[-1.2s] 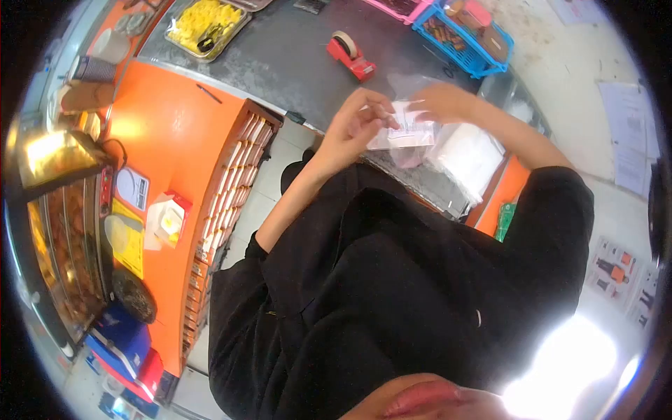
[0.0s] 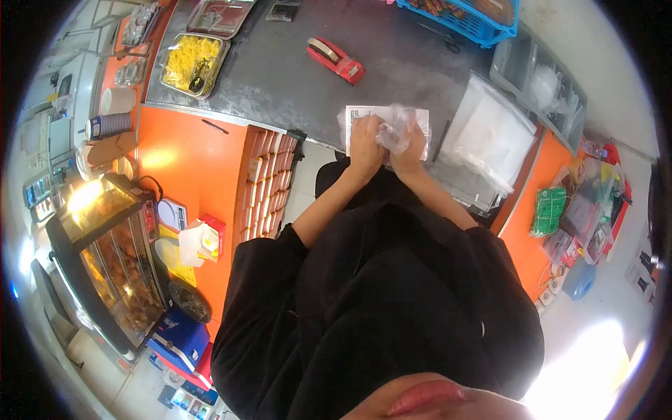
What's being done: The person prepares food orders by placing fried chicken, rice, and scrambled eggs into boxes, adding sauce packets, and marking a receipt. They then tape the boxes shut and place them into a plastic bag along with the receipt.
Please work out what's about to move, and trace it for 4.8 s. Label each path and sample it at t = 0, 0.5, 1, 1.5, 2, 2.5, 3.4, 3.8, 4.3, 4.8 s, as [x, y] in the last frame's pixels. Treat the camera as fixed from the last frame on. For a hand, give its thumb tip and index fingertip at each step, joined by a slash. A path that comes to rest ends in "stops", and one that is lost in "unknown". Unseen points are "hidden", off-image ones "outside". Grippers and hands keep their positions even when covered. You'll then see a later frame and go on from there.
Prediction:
clear plastic bag with food box and receipt: [387, 130] [385, 133] [389, 147] [415, 122] [410, 107] [413, 105] [422, 119] [422, 120] [420, 121] [415, 118]
thin clear plastic tie: hidden hidden hidden hidden hidden hidden hidden [510, 63] [517, 67] [452, 121]
left hand: [381, 134]/[382, 123] [400, 141]/[402, 121] [407, 147]/[407, 141] [417, 118]/[420, 117] [410, 115]/[415, 107] [414, 108]/[409, 104] [427, 117]/[424, 113] [428, 120]/[424, 112] [426, 122]/[424, 110] [421, 110]/[417, 112]
right hand: [385, 124]/[402, 107] [392, 131]/[390, 118] [333, 119]/[331, 123] [432, 78]/[420, 85] [472, 127]/[467, 132] [502, 59]/[502, 59] [503, 53]/[505, 58] [510, 59]/[510, 59] [522, 64]/[524, 59] [456, 129]/[456, 115]

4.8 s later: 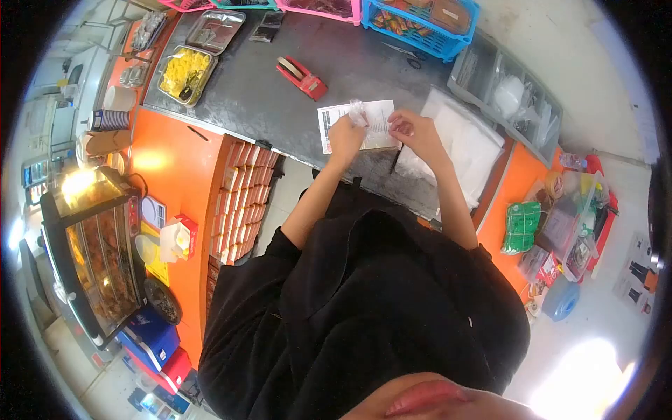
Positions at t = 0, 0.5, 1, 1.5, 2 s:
thin clear plastic tie: [390, 124] [374, 138] [367, 137] [366, 128] [368, 126]
left hand: [362, 116]/[362, 120] [360, 125]/[350, 105] [357, 129]/[357, 122] [358, 133]/[359, 122] [359, 136]/[361, 123]
right hand: [394, 131]/[392, 118] [364, 133]/[374, 130] [369, 136]/[380, 124] [369, 127]/[392, 115] [370, 126]/[392, 110]

